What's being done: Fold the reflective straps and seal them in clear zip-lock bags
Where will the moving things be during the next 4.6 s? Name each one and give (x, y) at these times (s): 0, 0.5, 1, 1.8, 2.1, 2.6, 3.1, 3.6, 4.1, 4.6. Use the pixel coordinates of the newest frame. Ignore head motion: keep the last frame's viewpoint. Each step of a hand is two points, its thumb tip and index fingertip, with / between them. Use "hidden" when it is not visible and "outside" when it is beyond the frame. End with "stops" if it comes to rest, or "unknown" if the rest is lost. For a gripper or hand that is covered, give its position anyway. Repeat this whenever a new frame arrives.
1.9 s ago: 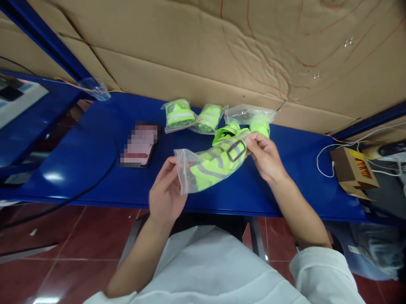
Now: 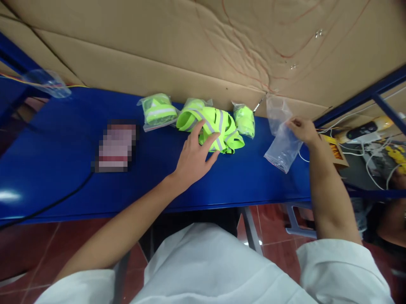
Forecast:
clear zip-lock bag: (278, 113) (270, 119) stops
neon green reflective strap: (245, 121) (244, 116) (246, 119) (228, 139) (222, 170) (225, 169) (221, 182) (289, 62) (190, 99) (190, 99)
clear zip-lock bag: (244, 119) (243, 114) (247, 117) (218, 135) (215, 164) (222, 159) (222, 181) (299, 52) (277, 108) (273, 117)
left hand: (216, 150)/(219, 136) (220, 156)/(222, 158) (221, 154)/(222, 157) (211, 147)/(207, 150) (221, 166)/(215, 167) (216, 156)/(213, 160) (201, 162)/(199, 168) (190, 163)/(184, 157) (182, 157)/(180, 145) (164, 132)/(167, 122)
right hand: (291, 123)/(290, 122) (243, 120)/(250, 115) (242, 123)/(251, 115) (235, 161)/(234, 149) (213, 171)/(227, 172) (232, 159)/(236, 165) (238, 157)/(226, 166) outside/(320, 48) unknown

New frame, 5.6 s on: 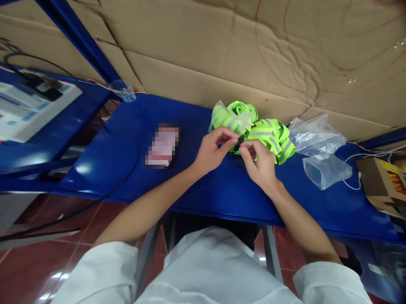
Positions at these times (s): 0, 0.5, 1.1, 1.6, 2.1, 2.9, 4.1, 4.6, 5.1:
neon green reflective strap: (227, 121) (227, 127) (227, 128) (230, 136) (230, 129) hidden (257, 116) stops
clear zip-lock bag: (228, 123) (230, 130) (230, 131) (230, 135) (222, 127) hidden (310, 71) (325, 167) (339, 168)
neon green reflective strap: (237, 117) (237, 117) (237, 117) (237, 117) (237, 117) (237, 117) (237, 117) (232, 125) (231, 125)
clear zip-lock bag: (235, 113) (235, 113) (235, 113) (235, 113) (235, 113) (235, 113) (235, 113) (227, 128) (223, 123)
left hand: (240, 140)/(236, 140) (242, 152)/(242, 149) (243, 155)/(239, 150) (226, 133)/(224, 135) (202, 111)/(205, 117) (239, 153)/(239, 153) (242, 162)/(244, 166) (228, 149)/(232, 142) (217, 122)/(213, 121)
right hand: (241, 148)/(241, 148) (242, 149)/(241, 154) (240, 153)/(240, 156) (240, 151)/(246, 159) (242, 144)/(228, 148) unknown

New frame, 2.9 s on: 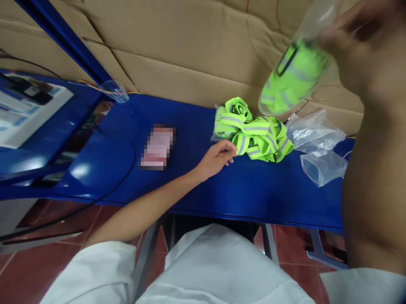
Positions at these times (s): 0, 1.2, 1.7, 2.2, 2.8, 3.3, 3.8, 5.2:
clear zip-lock bag: hidden (305, 65) (322, 165) (336, 167) stops
neon green reflective strap: (222, 124) (222, 124) (226, 124) (225, 124) (215, 182) (221, 182) (220, 182) (207, 196)
clear zip-lock bag: (220, 127) (220, 127) (225, 127) (222, 124) (215, 186) (225, 189) (225, 191) (206, 206)
left hand: (235, 153)/(235, 152) (238, 162)/(240, 165) (224, 148)/(228, 141) (211, 122)/(207, 121) (214, 211)/(217, 213) (219, 212)/(219, 217) (216, 211)/(219, 212) (180, 208)/(176, 210)

